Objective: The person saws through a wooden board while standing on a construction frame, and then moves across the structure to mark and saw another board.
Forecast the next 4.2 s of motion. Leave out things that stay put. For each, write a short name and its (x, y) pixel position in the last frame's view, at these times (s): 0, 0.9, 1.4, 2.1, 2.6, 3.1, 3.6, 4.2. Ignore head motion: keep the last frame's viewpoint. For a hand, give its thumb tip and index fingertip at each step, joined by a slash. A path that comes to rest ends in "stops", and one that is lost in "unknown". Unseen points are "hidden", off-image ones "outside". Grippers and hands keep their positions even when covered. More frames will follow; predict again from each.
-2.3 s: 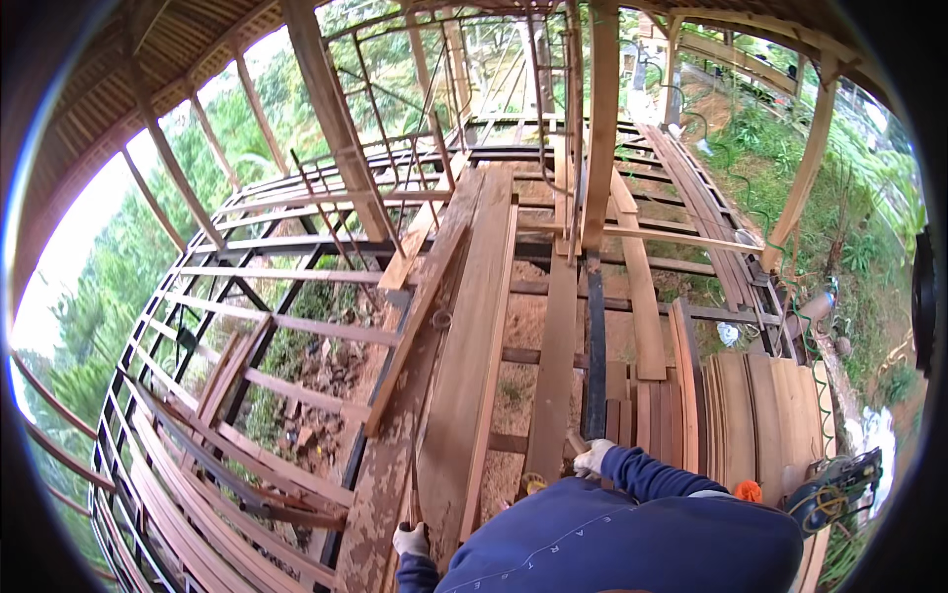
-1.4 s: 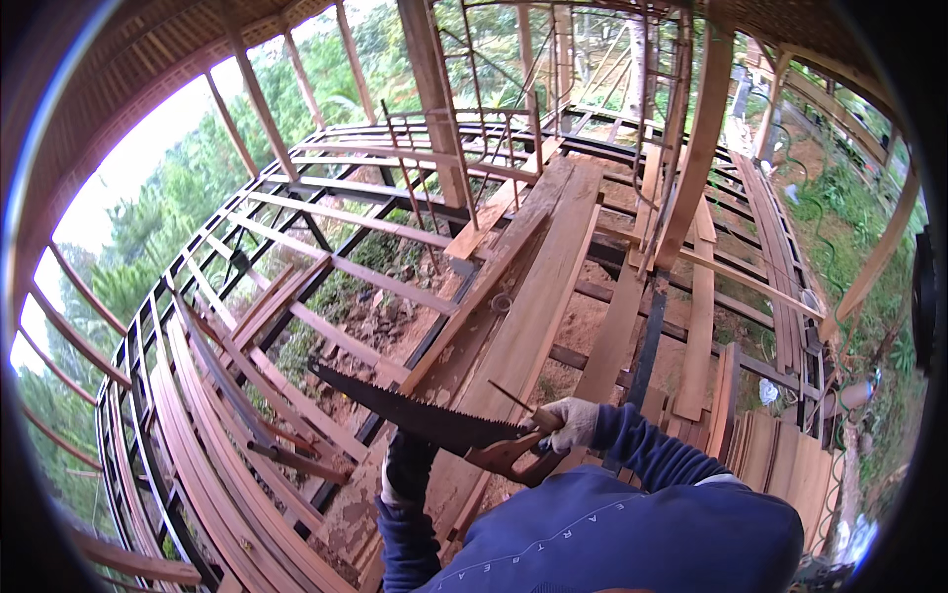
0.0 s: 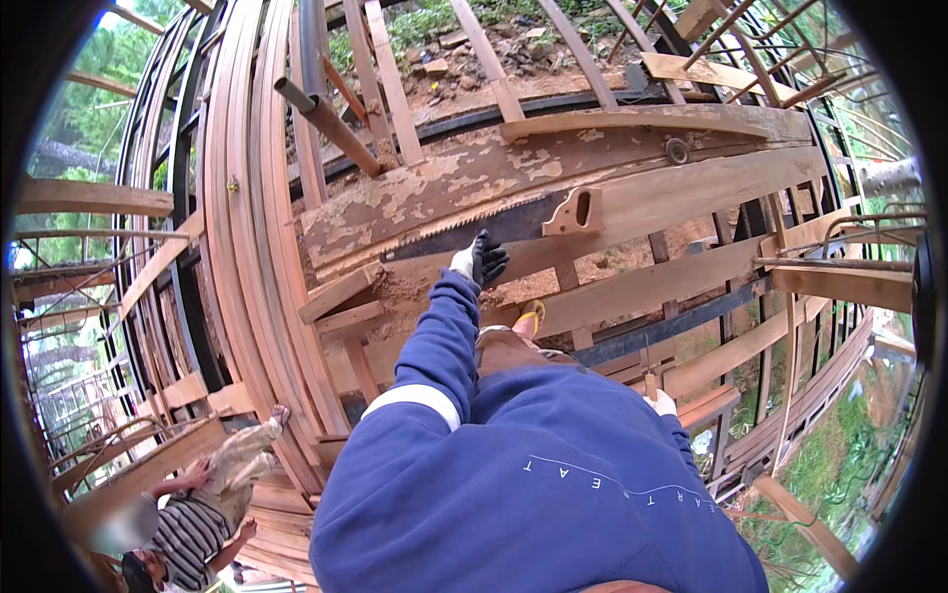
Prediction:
metal file with wooden handle: (650, 378) (540, 250) (550, 224) (581, 217) (538, 225) (524, 238) (516, 236) (505, 225)
left hand: (483, 228)/(496, 244) (480, 221)/(468, 209) (500, 226)/(486, 217) (523, 217)/(507, 204) (497, 231)/(483, 211) (486, 237)/(477, 217) stops
right hand: (639, 397)/(644, 393) (562, 282)/(556, 244) (558, 260)/(555, 245) (585, 245)/(583, 230) (557, 258)/(550, 223) (550, 271)/(534, 237) (540, 275)/(522, 237) (528, 256)/(510, 224)

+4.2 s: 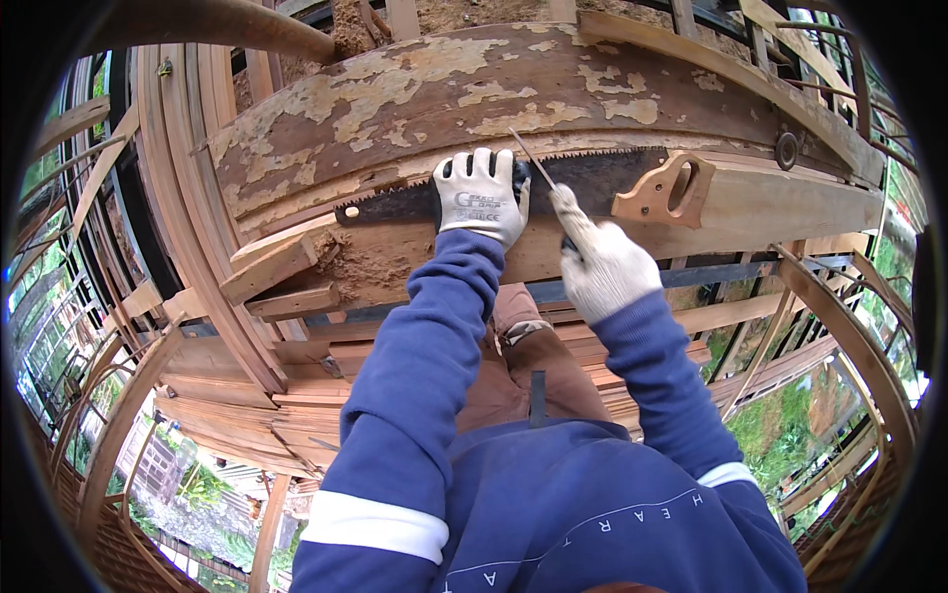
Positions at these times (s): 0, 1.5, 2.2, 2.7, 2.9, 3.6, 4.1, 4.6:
metal file with wooden handle: (554, 188) (598, 162) (596, 230) (576, 201) (556, 160) (599, 231) (591, 224) (591, 164)
right hand: (579, 252)/(564, 192) (613, 231)/(611, 168) (612, 292)/(607, 230) (593, 264)/(587, 200) (580, 223)/(573, 165) (614, 289)/(616, 239) (600, 287)/(600, 230) (603, 233)/(604, 177)

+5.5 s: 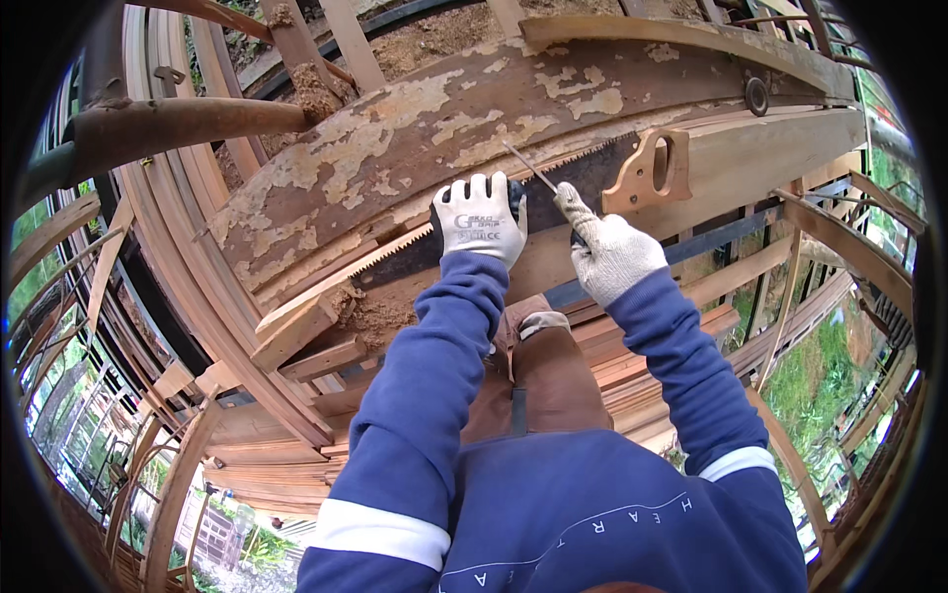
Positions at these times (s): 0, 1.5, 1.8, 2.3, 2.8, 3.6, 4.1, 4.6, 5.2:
metal file with wooden handle: (557, 193) (594, 225) (587, 227) (564, 159) (601, 229) (551, 164) (612, 222) (594, 205) (633, 180)
right hand: (587, 243)/(567, 193) (618, 277)/(611, 226) (612, 280)/(600, 226) (596, 221)/(585, 164) (626, 284)/(621, 228) (586, 219)/(568, 166) (635, 279)/(629, 226) (616, 257)/(601, 202) (652, 236)/(660, 184)

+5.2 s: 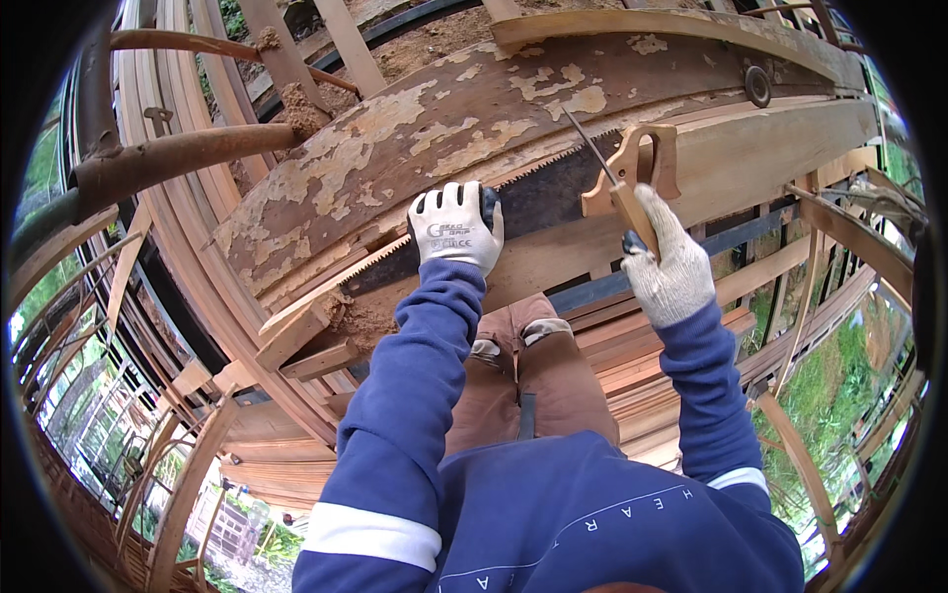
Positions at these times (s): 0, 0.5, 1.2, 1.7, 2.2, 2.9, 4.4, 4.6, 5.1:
hand saw with wooden handle: (523, 203) (521, 204) (523, 205) (526, 203) (523, 201) (506, 209) (501, 210) (498, 211) (494, 216)
metal file with wooden handle: (615, 184) (601, 215) (563, 184) (608, 213) (569, 179) (582, 240) (481, 207) (516, 182) (528, 255)
left hand: (489, 202)/(474, 192) (493, 205)/(476, 188) (494, 205)/(477, 189) (492, 203)/(475, 188) (490, 205)/(474, 188) (472, 200)/(453, 174) (460, 222)/(438, 214) stops
right hand: (636, 242)/(643, 186) (627, 276)/(622, 216) (594, 230)/(571, 174) (637, 270)/(628, 212) (605, 226)/(581, 174) (591, 301)/(594, 255) (522, 255)/(499, 197) (550, 261)/(530, 200) (558, 307)/(540, 248)

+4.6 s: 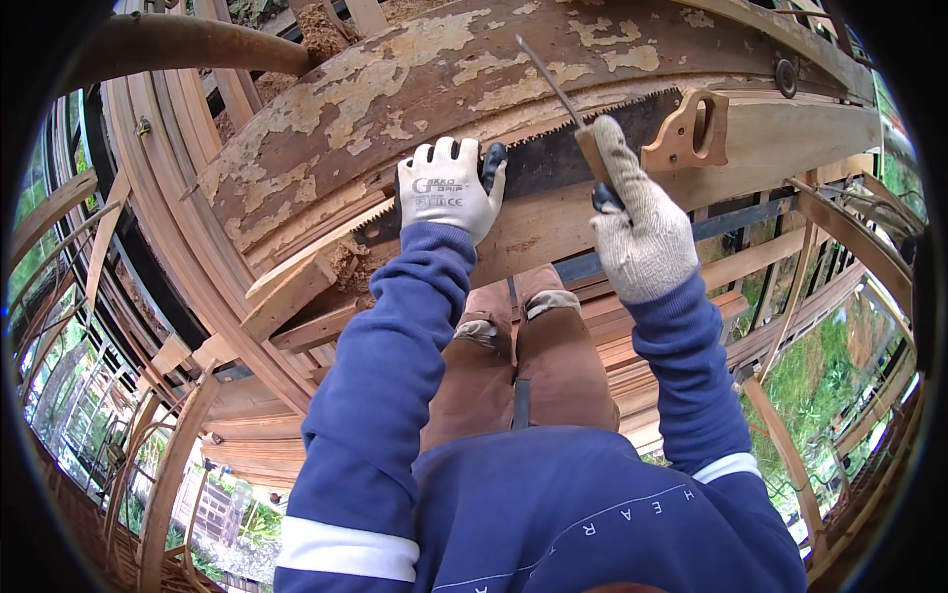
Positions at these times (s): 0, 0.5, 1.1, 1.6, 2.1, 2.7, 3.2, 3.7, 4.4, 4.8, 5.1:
metal file with wooden handle: (582, 127) (582, 210) (536, 137) (575, 207) (567, 191) (581, 203) (573, 196) (584, 185) (546, 164) (561, 201) (567, 223)
left hand: (495, 169)/(469, 159) (501, 168)/(475, 158) (501, 168)/(473, 159) (504, 168)/(475, 160) (509, 173)/(482, 165) (504, 166)/(476, 161) (506, 171)/(479, 163) (503, 169)/(476, 162) (503, 171)/(477, 162) (487, 160)/(474, 136) (488, 159)/(472, 141)
right hand: (611, 217)/(597, 148) (610, 270)/(598, 203) (582, 194)/(562, 131) (613, 275)/(595, 211) (597, 252)/(577, 182) (613, 267)/(597, 198) (607, 259)/(587, 187) (606, 243)/(595, 172) (581, 218)/(561, 152) (591, 267)/(579, 194) (602, 286)/(584, 221)

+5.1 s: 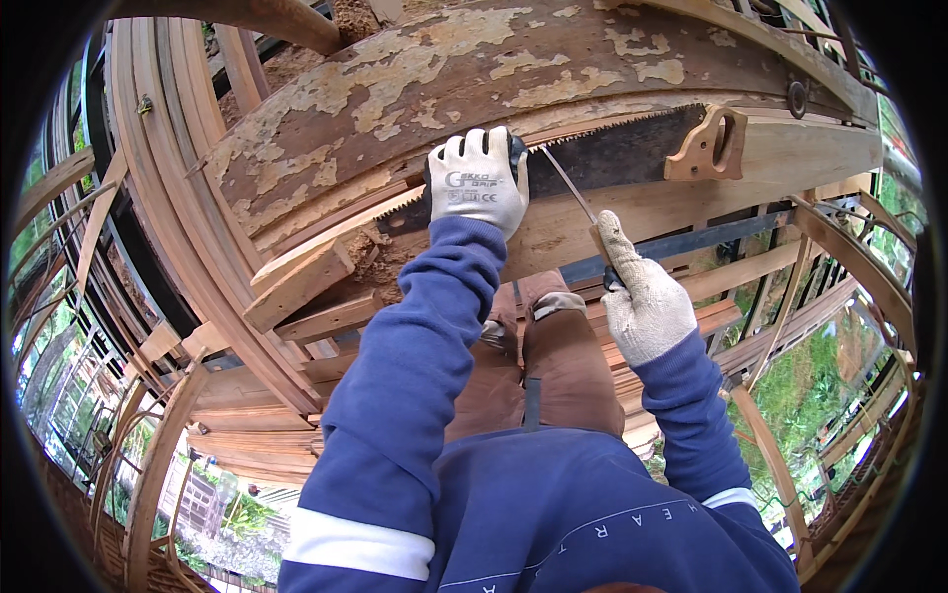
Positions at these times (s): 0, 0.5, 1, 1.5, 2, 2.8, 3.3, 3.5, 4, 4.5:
metal file with wooden handle: (594, 222) (553, 163) (592, 214) (564, 152) (576, 204) (582, 222) (539, 155) (639, 155) (571, 222) (528, 158)
left hand: (515, 154)/(501, 135) (515, 154)/(499, 140) (514, 154)/(499, 139) (516, 151)/(501, 137) (517, 154)/(501, 137) (501, 154)/(491, 121) (504, 152)/(492, 120) (500, 149)/(487, 120) (503, 153)/(490, 119) (503, 146)/(485, 108)
right hand: (623, 286)/(611, 222) (586, 221)/(566, 155) (614, 278)/(607, 206) (591, 220)/(578, 150) (597, 256)/(583, 190) (609, 278)/(600, 212) (581, 207)/(568, 145) (647, 236)/(645, 158) (604, 286)/(587, 221) (563, 213)/(544, 151)

